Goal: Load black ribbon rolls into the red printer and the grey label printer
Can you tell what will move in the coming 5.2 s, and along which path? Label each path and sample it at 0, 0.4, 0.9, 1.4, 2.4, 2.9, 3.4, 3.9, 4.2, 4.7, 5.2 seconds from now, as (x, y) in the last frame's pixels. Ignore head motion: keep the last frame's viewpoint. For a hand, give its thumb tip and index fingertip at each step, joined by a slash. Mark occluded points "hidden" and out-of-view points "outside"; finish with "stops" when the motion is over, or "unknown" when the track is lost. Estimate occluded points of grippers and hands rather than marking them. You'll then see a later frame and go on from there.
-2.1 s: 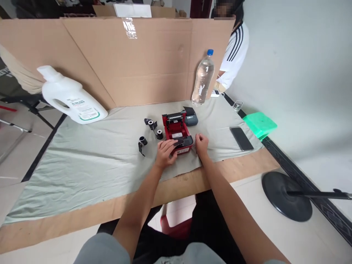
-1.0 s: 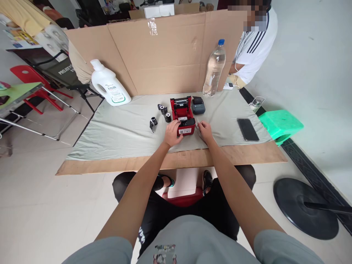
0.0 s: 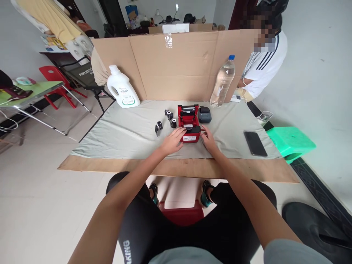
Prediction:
red printer with black lid: (189, 125) (189, 125) (189, 125) (188, 133) (187, 136) (188, 137) (188, 136) (187, 111) (185, 108) stops
grey label printer: (205, 114) (205, 114) (205, 114) (205, 114) (205, 114) (205, 114) (205, 114) (205, 114) (205, 114) (202, 113) (189, 134)
left hand: (182, 142)/(187, 131) (183, 141)/(187, 131) (182, 145)/(188, 138) (180, 150)/(186, 145) (178, 147)/(184, 140) (178, 146)/(180, 131) (183, 147)/(176, 130) (184, 118)/(183, 107) (183, 114)/(182, 107) (172, 124)/(171, 114) (178, 145)/(179, 136)
right hand: (200, 133)/(200, 126) (191, 137)/(194, 124) (191, 141)/(194, 130) (190, 146)/(194, 133) (199, 130)/(199, 128) (197, 134)/(199, 122) (192, 145)/(196, 133) (188, 119)/(192, 107) (186, 114)/(189, 105) (196, 119)/(208, 109) (184, 141)/(198, 126)

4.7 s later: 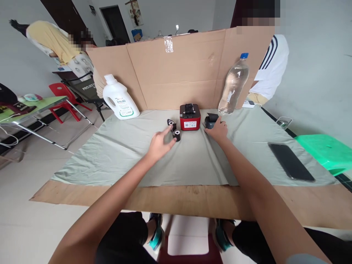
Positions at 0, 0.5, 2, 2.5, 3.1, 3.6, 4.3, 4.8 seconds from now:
grey label printer: (211, 122) (197, 154) (192, 153) stops
left hand: (176, 137)/(173, 124) (184, 165)/(185, 153) (183, 162)/(187, 148) stops
right hand: (204, 129)/(219, 117) (192, 159)/(209, 139) (187, 159)/(204, 141) (187, 159)/(205, 141) (188, 159)/(205, 140) (189, 158)/(205, 140) (191, 156)/(206, 141) (193, 154)/(205, 141)

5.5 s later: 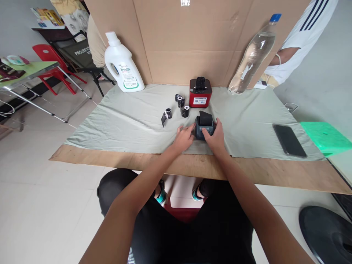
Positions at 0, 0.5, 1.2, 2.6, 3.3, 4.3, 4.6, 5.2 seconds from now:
black ribbon roll: hidden hidden hidden (203, 122) (202, 115) (193, 112) (195, 114) (197, 119)
left hand: (190, 135)/(195, 124) (191, 137)/(194, 125) (188, 133)/(192, 119) (195, 133)/(202, 120) (196, 113)/(196, 121) (195, 117)/(189, 112) (199, 122)/(192, 113) (202, 128)/(195, 109)
right hand: (203, 129)/(215, 118) (203, 130)/(214, 119) (207, 126)/(210, 122) (207, 124)/(206, 120) (202, 120)/(203, 114) (196, 115)/(195, 111) (195, 115)/(195, 114) (202, 120)/(198, 113)

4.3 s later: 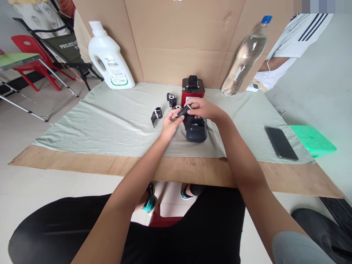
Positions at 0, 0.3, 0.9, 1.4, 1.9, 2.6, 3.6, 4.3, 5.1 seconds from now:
black ribbon roll: (184, 111) (186, 113) (189, 119) (187, 118) (181, 116) (179, 108) (164, 99) (159, 101) hidden
left hand: (186, 116)/(180, 112) (190, 122)/(183, 113) (194, 128)/(187, 108) (190, 126)/(184, 107) (189, 122)/(180, 112) (182, 116)/(176, 109) (172, 102)/(166, 100) (162, 103)/(158, 98) (176, 102)/(170, 104)
right hand: (187, 114)/(186, 110) (186, 114)/(186, 113) (194, 120)/(190, 113) (191, 116)/(187, 109) (179, 111)/(182, 109) (178, 113)/(178, 107) (215, 101)/(213, 103) (212, 108)/(210, 109) (212, 108)/(209, 108)

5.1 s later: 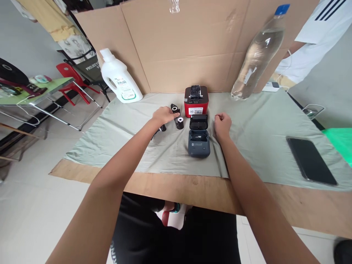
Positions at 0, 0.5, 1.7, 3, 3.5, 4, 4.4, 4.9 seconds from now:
black ribbon roll: (179, 122) (177, 121) (194, 129) (197, 134) (197, 135) hidden hidden hidden
left hand: (177, 114)/(173, 116) (178, 124)/(180, 120) (194, 143)/(194, 132) (193, 149)/(195, 142) (188, 153)/(196, 141) (193, 146)/(196, 144) (186, 143)/(186, 124) (190, 141)/(189, 130)
right hand: (217, 118)/(215, 118) (216, 115)/(214, 116) (196, 131)/(193, 124) (200, 134)/(197, 132) (203, 119)/(201, 117) (204, 137)/(198, 127) (202, 142)/(200, 133) (207, 136)/(207, 132)

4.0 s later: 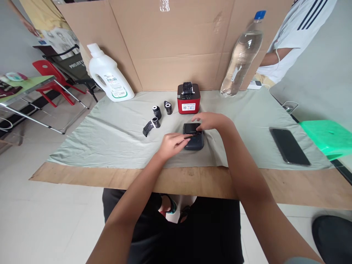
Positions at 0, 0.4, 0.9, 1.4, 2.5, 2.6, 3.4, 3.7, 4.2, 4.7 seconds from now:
red printer with black lid: (188, 98) (188, 98) (188, 98) (188, 98) (188, 98) (189, 98) (189, 129) stops
grey label printer: (194, 136) (193, 136) (193, 136) (193, 134) (215, 105) stops
left hand: (188, 138)/(191, 136) (181, 136)/(181, 119) (185, 134)/(183, 124) (183, 132)/(179, 122) (182, 106)/(183, 92) (181, 108)/(184, 93) (173, 147)/(174, 128) stops
right hand: (198, 130)/(192, 121) (197, 134)/(194, 127) (201, 129)/(201, 125) (187, 145)/(206, 124) (187, 105)/(193, 94) (187, 106)/(195, 94) (189, 144)/(200, 124) (192, 143)/(203, 122) (195, 140)/(200, 122) (202, 118)/(199, 106)

